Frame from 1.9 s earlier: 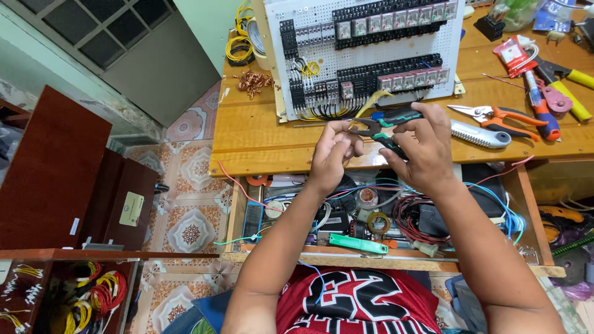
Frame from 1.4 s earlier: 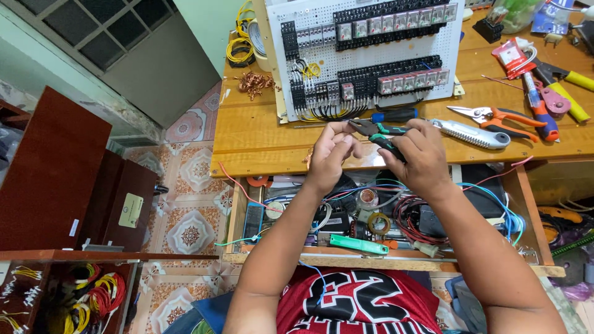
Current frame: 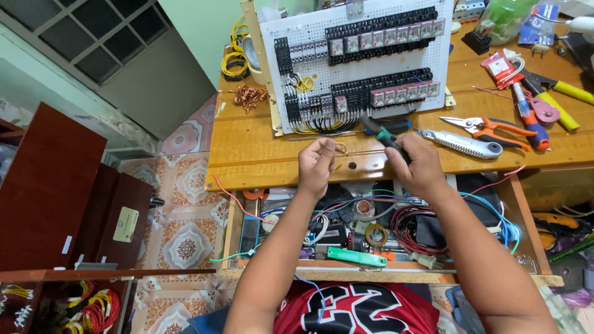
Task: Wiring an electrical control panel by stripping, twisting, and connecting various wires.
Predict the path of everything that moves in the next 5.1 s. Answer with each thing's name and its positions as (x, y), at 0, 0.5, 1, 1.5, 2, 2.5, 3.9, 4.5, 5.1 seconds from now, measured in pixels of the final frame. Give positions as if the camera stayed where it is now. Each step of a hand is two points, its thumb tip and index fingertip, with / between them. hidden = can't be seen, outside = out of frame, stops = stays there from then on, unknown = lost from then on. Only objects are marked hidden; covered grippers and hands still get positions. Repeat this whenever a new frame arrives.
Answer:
green and black pliers: (383, 135) (385, 148) (368, 153) (216, 116) (196, 92) (215, 102) (403, 146) (393, 156) (390, 152)
bunch of short yellow wires: (338, 148) (336, 145) (334, 146) (331, 147) (328, 149) (326, 150) (322, 142) (329, 131) (328, 133)
left hand: (333, 138)/(341, 146) (328, 136)/(332, 137) (328, 141)/(334, 140) (324, 148)/(326, 150) (315, 147)/(315, 159) (316, 139)/(325, 140) (378, 143)/(386, 142) (384, 144)/(375, 145) (388, 143)/(375, 143)
right hand: (387, 149)/(394, 151) (394, 157)/(402, 156) (376, 162)/(381, 167) (221, 125)/(233, 115) (198, 89)/(222, 97) (224, 101)/(242, 115) (404, 164)/(414, 161) (402, 166)/(399, 181) (400, 158)/(396, 182)

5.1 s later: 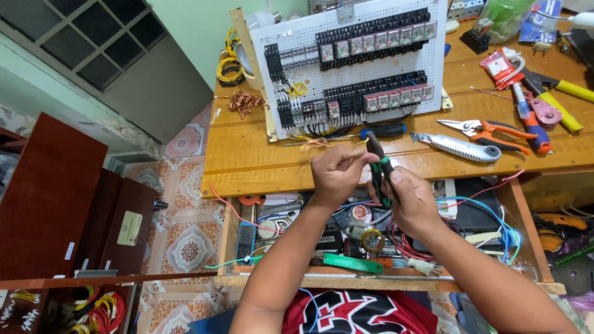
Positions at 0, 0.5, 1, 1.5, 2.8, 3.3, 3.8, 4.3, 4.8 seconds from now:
green and black pliers: (381, 162) (388, 159) (386, 157) (388, 155) (384, 151) (381, 152) (382, 155) (377, 158) (404, 129)
bunch of short yellow wires: (318, 144) (317, 148) (316, 152) (316, 155) (347, 145) (313, 152) (312, 155) (319, 147) hidden
left hand: (379, 153)/(366, 153) (360, 147)/(368, 155) (359, 146)/(365, 148) (376, 168)/(368, 152) (344, 136)/(349, 140) (352, 145)/(358, 142) (376, 163)/(368, 161) (373, 157)/(346, 165) (378, 153)/(363, 157)
right hand: (391, 168)/(387, 193) (395, 173)/(402, 180) (391, 172)/(400, 176) (392, 170)/(402, 173) (390, 166)/(396, 174) (383, 170)/(395, 170) (386, 173)/(397, 169) (382, 173)/(387, 178) (408, 145)/(404, 159)

